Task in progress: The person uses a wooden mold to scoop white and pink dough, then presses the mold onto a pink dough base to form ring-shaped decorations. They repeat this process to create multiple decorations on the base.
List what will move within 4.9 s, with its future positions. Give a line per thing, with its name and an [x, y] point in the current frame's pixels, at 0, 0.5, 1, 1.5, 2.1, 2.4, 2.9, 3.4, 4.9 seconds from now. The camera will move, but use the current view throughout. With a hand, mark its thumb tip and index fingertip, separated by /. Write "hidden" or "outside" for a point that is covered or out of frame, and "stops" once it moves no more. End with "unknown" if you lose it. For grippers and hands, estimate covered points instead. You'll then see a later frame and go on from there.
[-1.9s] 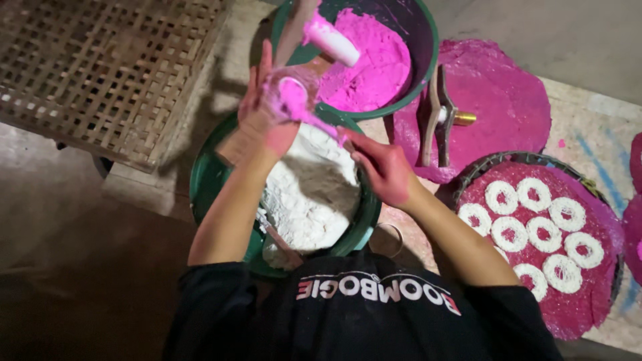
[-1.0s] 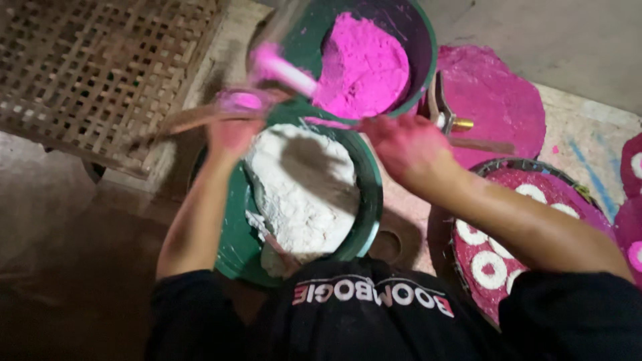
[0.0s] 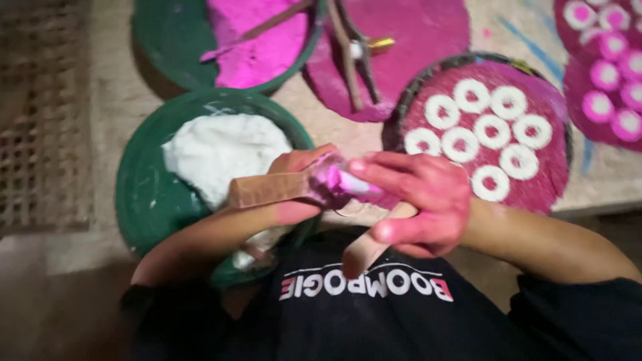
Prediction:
wooden mold barrel with brass nozzle and pink dough: [326, 183] [457, 188] [531, 134] [479, 136] [488, 120] [470, 115] [464, 118] [504, 111] [535, 129]
wooden-handled white plunger smeared with pink dough: [386, 206] [516, 165] [554, 111] [497, 123] [511, 99] [486, 99] [477, 107] [524, 97] [562, 121]
left hand: [344, 192]/[338, 172] [475, 209]/[489, 191] [427, 91]/[488, 53] [409, 94]/[427, 98] [424, 71]/[444, 74] [402, 67]/[419, 71] [404, 70]/[421, 73] [448, 63]/[459, 66] [486, 80]/[496, 89]
right hand: [382, 225]/[380, 211] [517, 180]/[539, 133] [577, 131]/[551, 171] [523, 140]/[513, 156] [537, 113]/[513, 148] [509, 110]/[512, 141] [499, 114]/[496, 141] [545, 109]/[546, 132] [586, 136]/[575, 149]

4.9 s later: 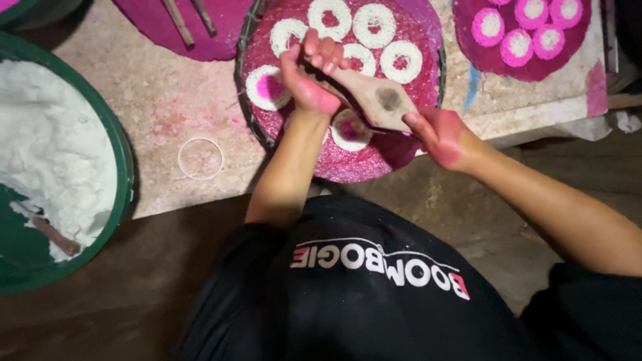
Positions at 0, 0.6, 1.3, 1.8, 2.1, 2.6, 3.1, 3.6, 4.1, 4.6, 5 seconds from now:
wooden mold barrel with brass nozzle and pink dough: [356, 110] [386, 93] [366, 85] [342, 74] [325, 67] [286, 53] [297, 53] [313, 23] [259, 240] outside outside
wooden-handled white plunger smeared with pink dough: [384, 100] [413, 78] [390, 64] [362, 58] [347, 47] [304, 34] [313, 32] [335, 5] [275, 142] outside outside
left hand: [296, 44]/[307, 58] [331, 10]/[340, 24] outside/[312, 2] outside/[286, 7] outside outside outside [282, 65]/[260, 25] [351, 223]/[382, 214] outside outside
right hand: [408, 118]/[406, 128] [437, 97]/[440, 117] [414, 84]/[414, 114] [388, 70]/[392, 88] [369, 58]/[376, 85] [328, 50]/[341, 64] [339, 41]/[347, 73] [360, 33]/[352, 56] [353, 202]/[369, 137] outside outside

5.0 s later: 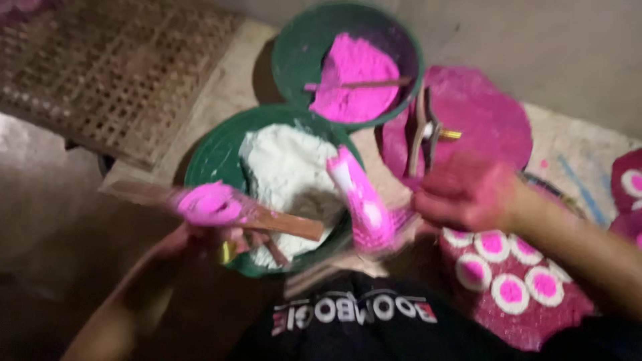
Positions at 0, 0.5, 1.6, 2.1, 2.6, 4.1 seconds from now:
wooden mold barrel with brass nozzle and pink dough: [216, 208] [196, 160] [200, 173] [175, 154] [261, 160] [205, 130]
wooden-handled white plunger smeared with pink dough: [369, 226] [213, 98] [218, 116] [185, 96] [292, 118] [185, 58]
wooden spatula coated in pink dough: [361, 84] [361, 84] [341, 80] [361, 113] [350, 138] [286, 141]
left hand: [318, 260]/[336, 243] [229, 159]/[232, 152] [230, 172]/[233, 167] [196, 148]/[191, 143] [263, 157]/[269, 143] [202, 119]/[162, 89]
right hand: [409, 221]/[416, 206] [328, 50]/[326, 32] [340, 75]/[314, 69] [357, 113]/[342, 101] [312, 149]/[280, 141] [266, 161]/[259, 136]

